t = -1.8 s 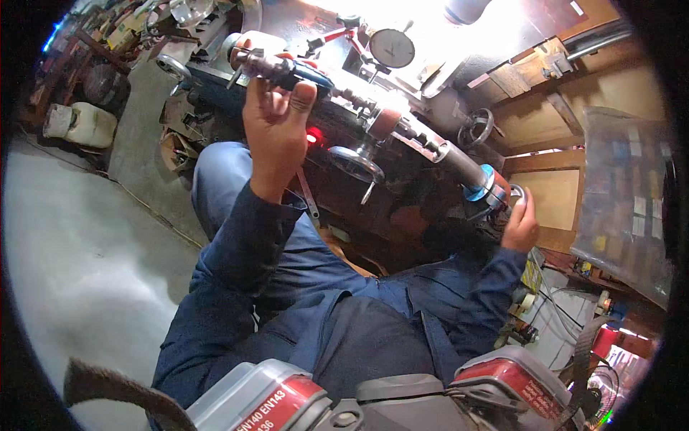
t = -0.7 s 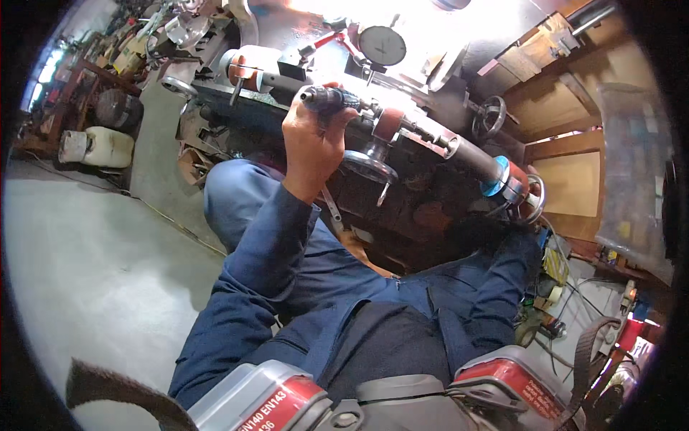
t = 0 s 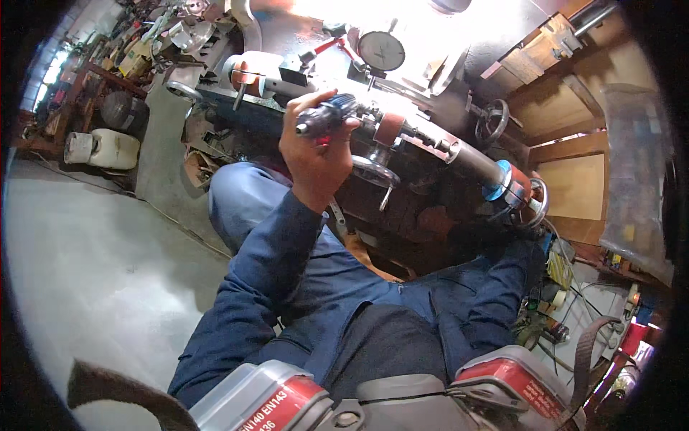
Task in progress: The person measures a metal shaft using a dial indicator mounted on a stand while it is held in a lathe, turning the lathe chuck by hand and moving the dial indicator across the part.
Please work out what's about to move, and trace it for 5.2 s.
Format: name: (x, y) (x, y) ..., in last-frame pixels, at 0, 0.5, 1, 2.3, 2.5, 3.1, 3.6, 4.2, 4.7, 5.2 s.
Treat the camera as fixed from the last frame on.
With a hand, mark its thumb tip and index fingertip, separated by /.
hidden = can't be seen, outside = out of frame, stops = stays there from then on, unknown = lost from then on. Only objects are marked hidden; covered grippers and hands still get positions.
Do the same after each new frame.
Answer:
blue rotary grinder: (326, 114) (299, 107) (301, 108) (319, 100) (324, 102) (311, 127) (303, 122) (307, 122) (429, 202) hidden
left hand: (359, 115)/(333, 94) (328, 105)/(298, 92) (330, 108)/(304, 93) (346, 101)/(323, 86) (354, 105)/(332, 88) (346, 126)/(311, 103) (338, 119)/(300, 97) (341, 121)/(306, 99) (440, 228)/(429, 184) (461, 276)/(455, 222)
right hand: (525, 184)/(525, 179) (538, 223)/(539, 217) (521, 203)/(519, 196) (538, 188)/(535, 185) (536, 189)/(534, 186) (527, 203)/(526, 199) (549, 199)/(544, 196) (545, 214)/(538, 213) (510, 235)/(533, 220) (534, 311)/(536, 318)

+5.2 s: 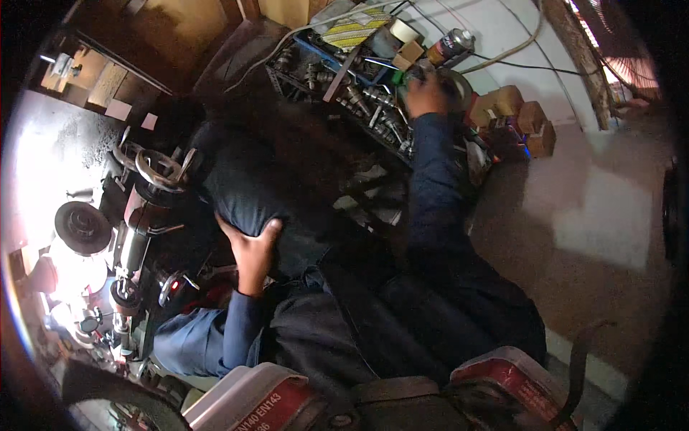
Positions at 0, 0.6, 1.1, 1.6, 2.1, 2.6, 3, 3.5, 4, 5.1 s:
metal hex key: hidden hidden (332, 26) (177, 167) (111, 311) (109, 301) (118, 301) (117, 329) (107, 313) (105, 305)
chrome spindle handwheel: (160, 170) (160, 170) (160, 170) (160, 170) (193, 130) (200, 124) (185, 138) (175, 138) (207, 109) (173, 151)
metal camshaft: hidden hidden hidden (116, 340) (124, 324) (130, 313) (128, 319) (129, 311) (131, 305) (123, 322)
left hand: (276, 222)/(224, 210) (241, 258)/(237, 261) (190, 266)/(193, 256) (111, 314)/(107, 309) (113, 300)/(113, 305) (116, 293)/(116, 300) (119, 292)/(114, 293) (114, 310)/(113, 320) (110, 303)/(112, 307) (111, 300)/(100, 306)
right hand: (409, 79)/(426, 74) (387, 59)/(391, 60) (342, 41)/(349, 39) (140, 144)/(148, 115) (217, 147)/(215, 118) (211, 156)/(210, 124) (200, 164)/(196, 125) (161, 119)/(173, 95) (230, 141)/(232, 122) (199, 160)/(206, 118)

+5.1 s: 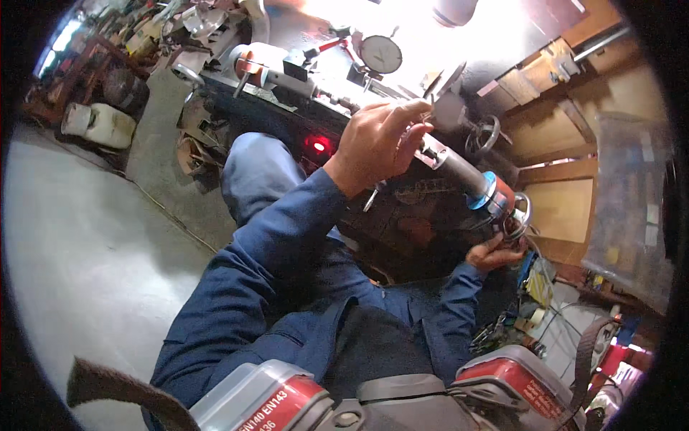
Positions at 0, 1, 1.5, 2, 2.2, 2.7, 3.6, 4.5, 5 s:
metal hex key: (422, 114) (416, 124) (403, 151) hidden hidden hidden hidden hidden hidden
metal camshaft: (344, 103) (344, 106) (361, 113) (327, 101) hidden hidden (352, 110) (356, 113) (358, 115)
left hand: (428, 129)/(427, 106) (437, 117)/(431, 105) (403, 181)/(384, 170) (366, 128)/(357, 112) (379, 108)/(377, 107) (390, 106)/(384, 109) (440, 105)/(429, 113) (321, 64)/(327, 55) (271, 53)/(278, 56)
right hand: (504, 234)/(522, 232) (530, 192)/(525, 199) (526, 203)/(526, 206) (488, 227)/(502, 216) (486, 228)/(495, 218) (488, 228)/(493, 216) (497, 226)/(498, 215) (490, 225)/(502, 216) (532, 223)/(551, 201)

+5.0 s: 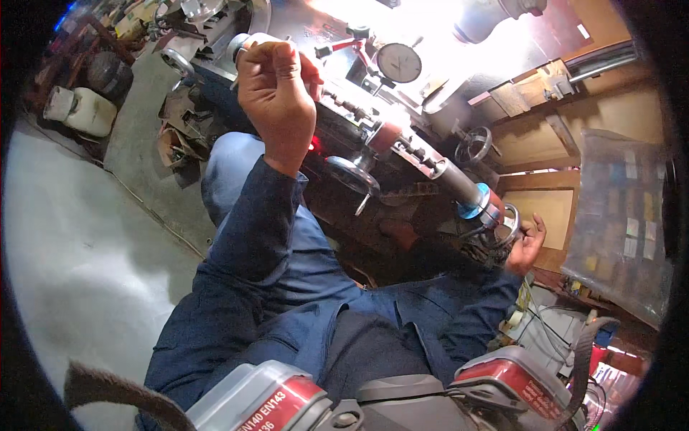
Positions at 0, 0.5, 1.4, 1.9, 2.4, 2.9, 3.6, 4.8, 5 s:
metal camshaft: (364, 120) (363, 120) (353, 120) (345, 121) hidden hidden (355, 118) stops
left hand: (288, 46)/(293, 50) (318, 46)/(326, 49) (351, 57)/(346, 63) (397, 83)/(399, 82) (397, 101)/(375, 99) (385, 108)/(381, 101) (338, 48)/(341, 32) (376, 64)/(371, 67) (375, 63)/(368, 68)
right hand: (516, 231)/(535, 212) (507, 214)/(506, 205) (471, 238)/(485, 234) (472, 237)/(486, 232) (480, 237)/(484, 227) (477, 231)/(492, 225) (470, 232)/(494, 219) (506, 229)/(517, 223) (505, 230)/(517, 223)

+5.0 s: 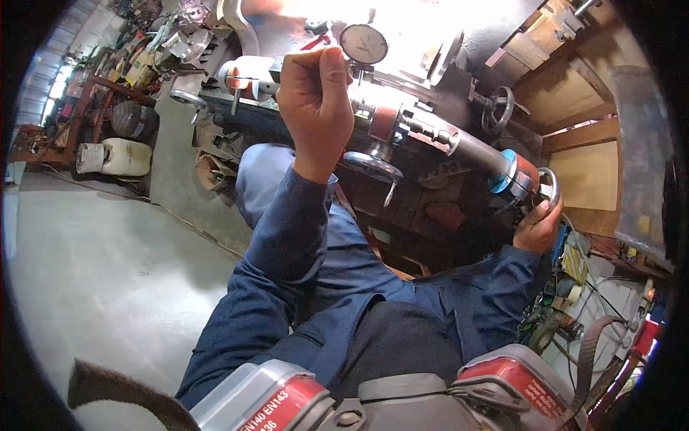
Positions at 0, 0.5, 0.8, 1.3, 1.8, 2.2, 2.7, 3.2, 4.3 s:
metal hex key: hidden hidden hidden (345, 65) (365, 74) hidden hidden hidden hidden
left hand: (336, 55)/(335, 61) (358, 48)/(344, 56) (361, 64)/(368, 70) (339, 62)/(345, 54) (358, 74)/(365, 65) (366, 73)/(375, 73) (328, 63)/(333, 60) (258, 59)/(275, 59) (263, 62)/(274, 63)
right hand: (546, 200)/(559, 190) (546, 199)/(558, 190) (545, 200)/(559, 191) (544, 200)/(559, 191) (544, 201)/(559, 192) (543, 202)/(558, 193) (543, 220)/(542, 215) (564, 185)/(557, 180) (553, 218)/(549, 209)

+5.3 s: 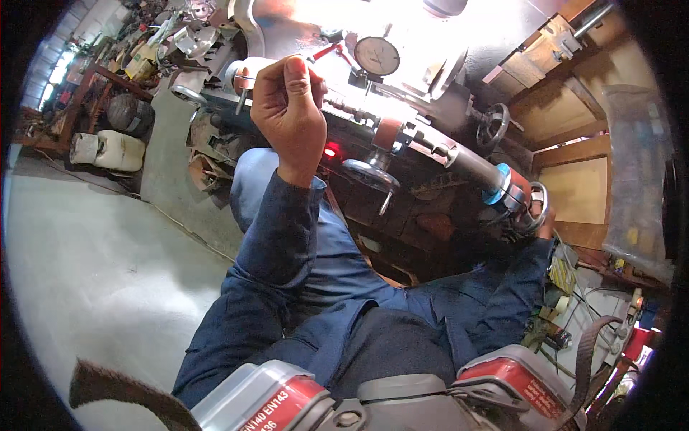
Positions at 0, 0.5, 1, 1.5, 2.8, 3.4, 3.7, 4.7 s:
metal hex key: hidden (355, 108) (362, 112) (368, 93) (297, 100) (298, 101) (298, 101) (303, 98)
metal camshaft: (367, 120) (368, 120) (366, 122) (335, 105) (375, 120) stops
left hand: (297, 61)/(302, 62) (358, 90)/(354, 92) (367, 109)/(362, 107) (373, 116)/(366, 121) (306, 78)/(303, 82) (310, 81)/(307, 83) (313, 81)/(309, 86) (317, 79)/(314, 83)
right hand: (535, 193)/(535, 192) (551, 205)/(540, 209) (539, 224)/(542, 217) (538, 224)/(543, 218) (527, 231)/(528, 222) (556, 220)/(552, 215) (553, 196)/(548, 194) (530, 226)/(526, 220)

